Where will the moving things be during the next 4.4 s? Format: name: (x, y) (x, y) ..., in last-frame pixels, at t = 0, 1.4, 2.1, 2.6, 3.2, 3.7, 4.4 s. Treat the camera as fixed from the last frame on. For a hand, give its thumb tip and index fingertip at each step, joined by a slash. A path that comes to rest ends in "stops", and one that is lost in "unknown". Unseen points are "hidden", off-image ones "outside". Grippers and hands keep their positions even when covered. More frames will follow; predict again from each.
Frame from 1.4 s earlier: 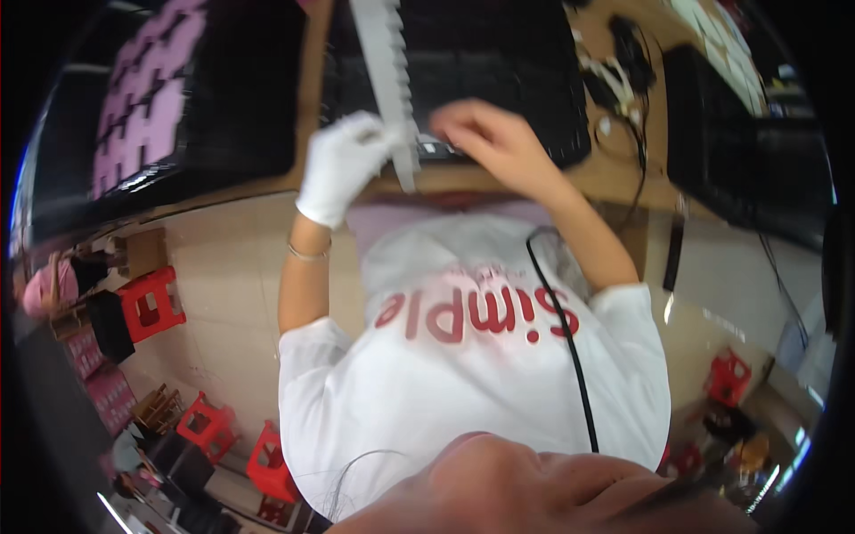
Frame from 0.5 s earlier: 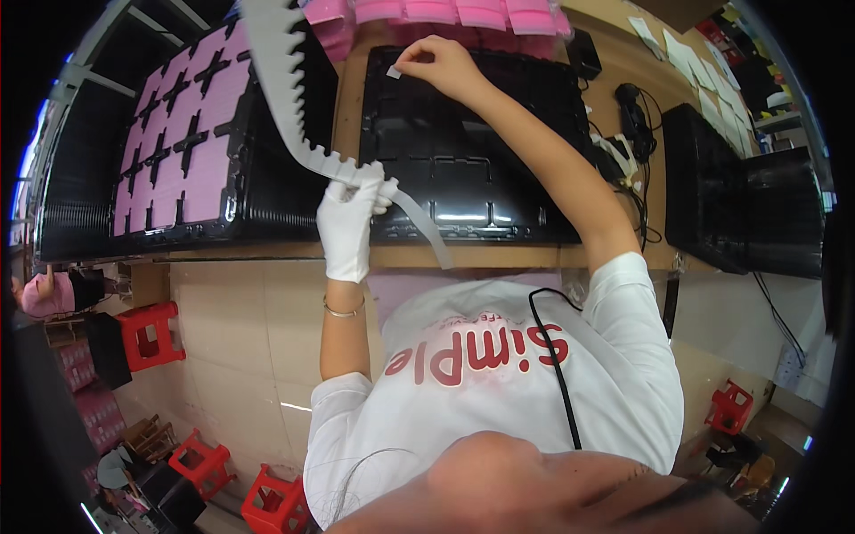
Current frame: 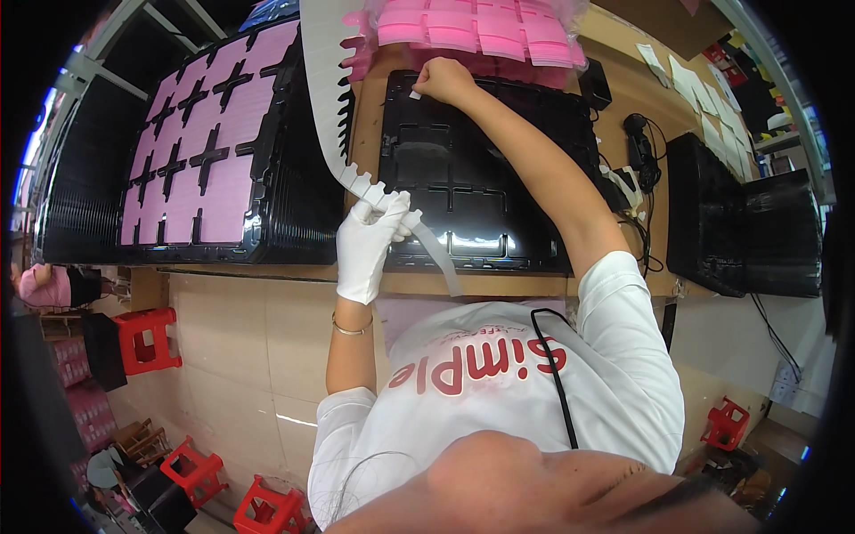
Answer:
white strip of adhesive tabs: (334, 154) (335, 197) (352, 201) (355, 190) (356, 134) (321, 140) (336, 141)
small white adhesive tab: hidden (397, 237) (412, 233) (449, 228) hidden hidden hidden
small white adhesive tab: hidden hidden hidden hidden (532, 157) (557, 108) (532, 197)
left hand: (405, 199)/(402, 192) (369, 225)/(368, 239) (368, 233)/(368, 242) (387, 228)/(384, 226) (417, 190)/(411, 189) (418, 199)/(409, 196) (412, 210)/(409, 210)
right hand: (417, 90)/(425, 86) (409, 240)/(410, 231) (414, 224)/(418, 217) (442, 217)/(433, 216) (538, 156)/(539, 154) (560, 104)/(564, 103) (533, 178)/(516, 176)

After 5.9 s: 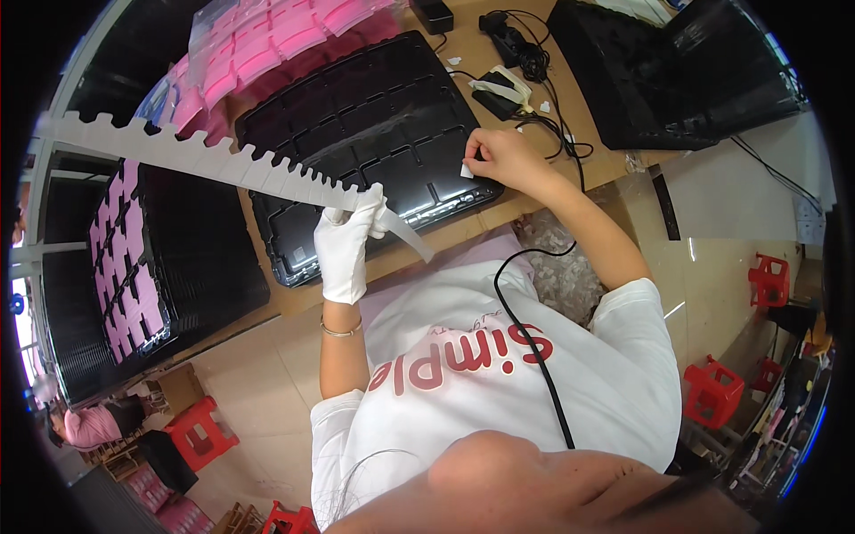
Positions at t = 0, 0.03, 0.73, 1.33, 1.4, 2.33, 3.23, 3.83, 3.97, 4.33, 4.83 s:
white strip of adhesive tabs: (254, 174) (254, 173) (197, 278) (150, 223) (150, 254) (206, 163) stops
pink foam sheet with cross cutouts: hidden hidden hidden (260, 29) (260, 29) (260, 29) (310, 84) (354, 151) stops
left hand: (377, 190)/(374, 196) (377, 190)/(374, 196) (393, 289)/(388, 291) (390, 279)/(382, 277) (390, 280)/(382, 275) (246, 200)/(251, 184) (244, 166)/(250, 176) (291, 242)/(283, 272) (280, 237)/(248, 243) (289, 140)/(271, 122) (310, 224)/(307, 200)
right hand: (468, 165)/(476, 159) (467, 164)/(476, 159) (618, 235)/(624, 233) (369, 19)/(365, 10) (325, 23)/(321, 14) outside (426, 71)/(432, 76) (474, 166)/(488, 163) (479, 153)/(492, 143) (394, 77)/(392, 57) (456, 161)/(438, 143)

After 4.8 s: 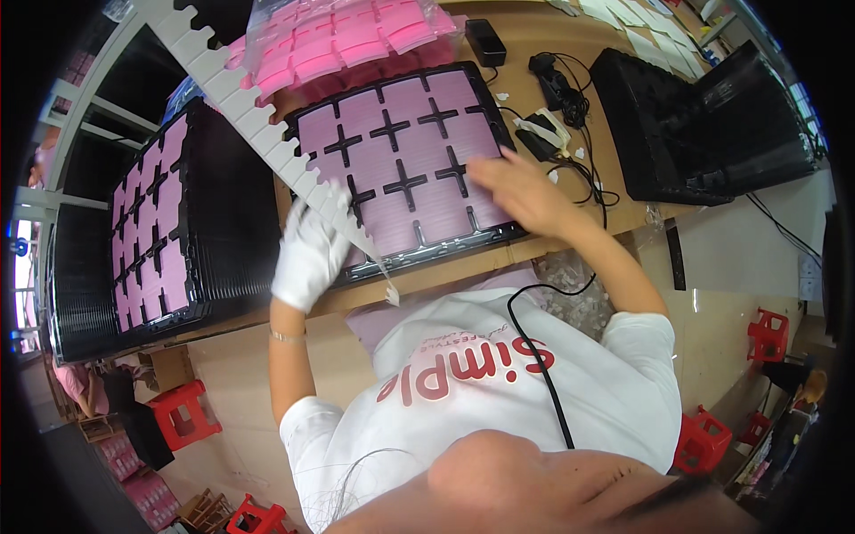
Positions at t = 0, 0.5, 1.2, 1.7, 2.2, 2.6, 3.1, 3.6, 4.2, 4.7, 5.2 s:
white strip of adhesive tabs: (267, 140) (267, 140) (267, 140) (267, 140) (267, 140) (267, 140) (279, 228) (266, 228) (270, 200) (256, 203) (258, 235)
black plastic tray: (401, 167) (400, 175) (398, 165) (148, 206) (152, 237) stops
pink foam sheet with cross cutouts: (401, 164) (399, 170) (399, 160) (146, 203) (148, 237) stops
small white adhesive tab: hidden hidden hidden hidden hidden hidden hidden (389, 273) (323, 128) (319, 150) hidden
left hand: (348, 230)/(348, 207) (313, 248)/(296, 242) (318, 221)/(291, 223) (76, 308)/(71, 298) (125, 272)/(108, 261) (348, 268)/(329, 245) (336, 248)/(344, 237) (300, 237)/(306, 235) (319, 236)/(318, 233) (318, 236)/(315, 232) (300, 243)/(303, 241)
right hand: (495, 193)/(480, 173) (523, 194)/(517, 164) (531, 174)/(543, 141) (568, 176)/(565, 139) (555, 173)/(553, 139) (444, 211)/(431, 190) (383, 279)/(383, 270) (393, 277)/(395, 270) (322, 124)/(327, 117) (324, 140)/(324, 140) (374, 275)/(373, 263)

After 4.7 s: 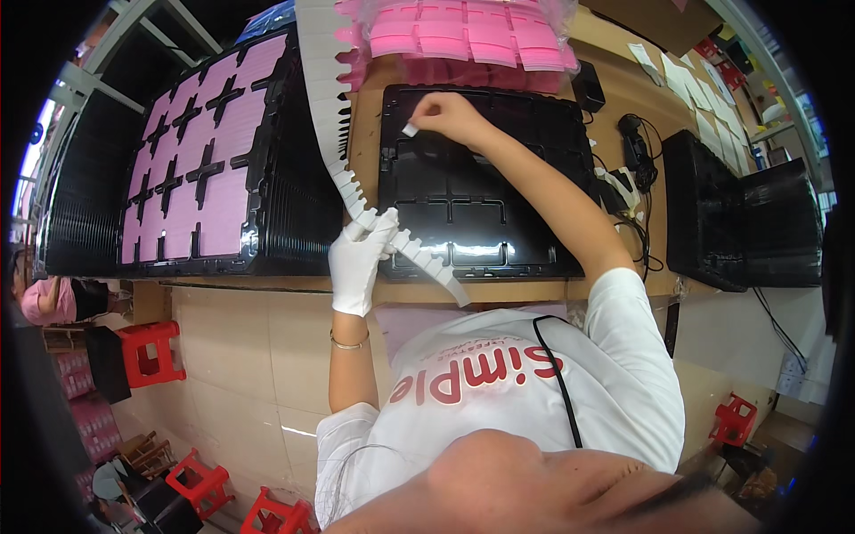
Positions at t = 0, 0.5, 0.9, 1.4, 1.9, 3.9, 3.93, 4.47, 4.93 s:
white strip of adhesive tabs: (334, 160) (334, 208) (333, 223) (329, 224) (331, 224) (378, 145) stops
small white adhesive tab: hidden (436, 273) (428, 283) (413, 244) (414, 237) hidden hidden hidden hidden
small white adhesive tab: hidden hidden hidden hidden hidden (553, 117) (552, 117) (552, 116) (549, 136)
left hand: (393, 218)/(385, 212) (373, 220)/(373, 219) (368, 227)/(369, 224) (359, 241)/(359, 241) (370, 243)/(366, 237) (408, 224)/(407, 229) stops
right hand: (419, 121)/(417, 120) (440, 275)/(442, 263) (434, 285)/(436, 278) (421, 243)/(422, 237) (419, 235)/(424, 230) (555, 113)/(559, 110) (556, 113)/(560, 109) (556, 115)/(559, 109) (554, 136)/(555, 132)

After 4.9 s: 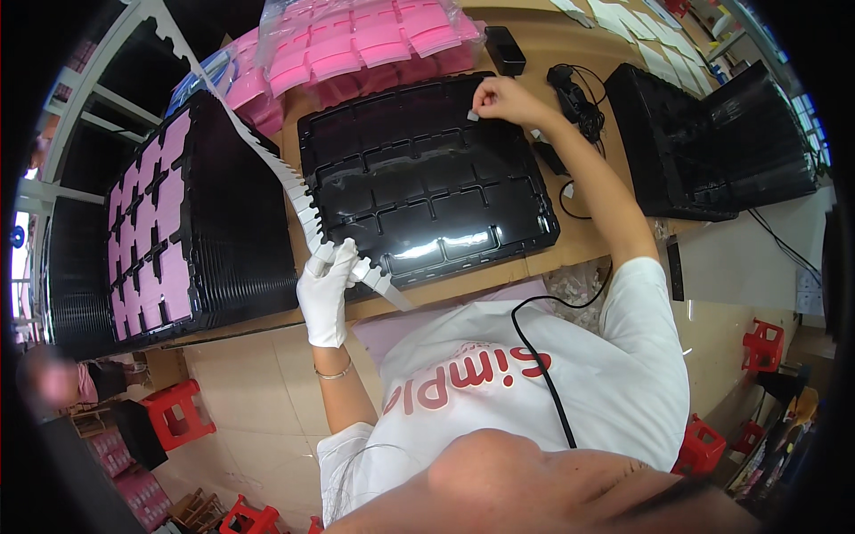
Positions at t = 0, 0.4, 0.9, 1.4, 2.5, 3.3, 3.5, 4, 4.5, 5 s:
white strip of adhesive tabs: (291, 180) (314, 225) (315, 242) (336, 219) (313, 186) stops
pink foam sheet with cross cutouts: hidden hidden hidden hidden (365, 38) (352, 40) (344, 53) (389, 97) (423, 179) (426, 180)
small white adhesive tab: (473, 115) (456, 255) hidden hidden hidden hidden hidden hidden hidden hidden
small white adhesive tab: hidden hidden (430, 306) (518, 212) hidden hidden hidden hidden hidden hidden
left hand: (347, 244)/(347, 244) (349, 249)/(350, 246) (362, 254)/(364, 250) (378, 252)/(377, 249) (320, 157)/(311, 166) (364, 65)/(363, 77) (258, 97)/(315, 91) (310, 153)/(307, 167) (347, 252)/(332, 276) (359, 142)/(342, 123)
right hand: (477, 113)/(479, 109) (434, 242)/(420, 250) (447, 298)/(450, 292) (520, 206)/(524, 201) (558, 100)/(560, 95) (374, 11)/(377, 4) (396, 42)/(400, 28) (483, 111)/(489, 90) (517, 213)/(530, 174) (471, 109)/(469, 89)

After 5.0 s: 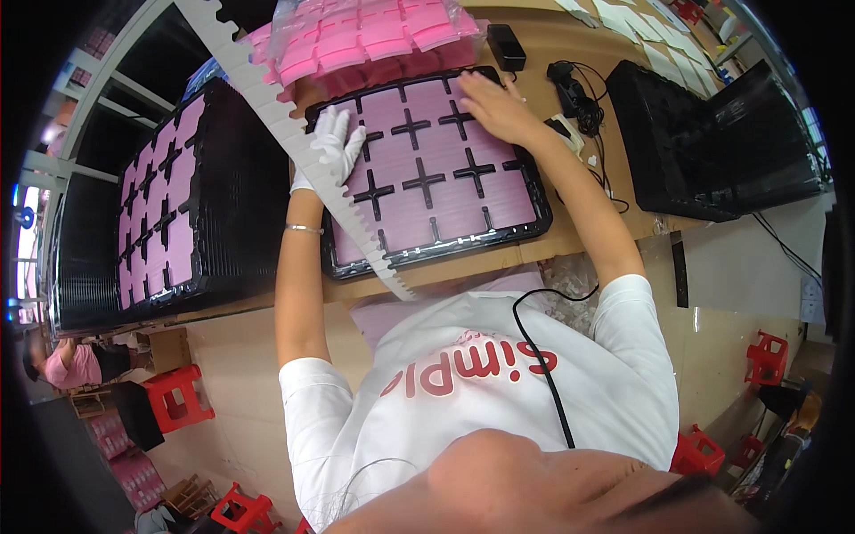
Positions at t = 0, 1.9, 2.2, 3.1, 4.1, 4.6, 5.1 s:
white strip of adhesive tabs: (301, 150) (301, 150) (301, 150) (301, 150) (291, 215) (263, 196) (253, 207)
black plastic tray: (425, 171) (155, 204) (160, 211) stops
pink foam sheet with cross cutouts: (425, 168) (152, 203) (156, 210) stops
small white adhesive tab: hidden hidden hidden hidden (381, 271) (340, 127) (344, 152)
left hand: (361, 130)/(345, 112) (97, 287)/(95, 278) (110, 275)/(94, 277) (290, 266)/(282, 242) (338, 225)/(343, 229) (337, 229)/(338, 235) (328, 230)/(332, 236)
right hand: (469, 101)/(469, 82) (566, 194)/(559, 157) (561, 191)/(555, 154) (499, 201)/(484, 184) (394, 258)/(393, 254) (340, 122)/(345, 115) (346, 146)/(342, 147)

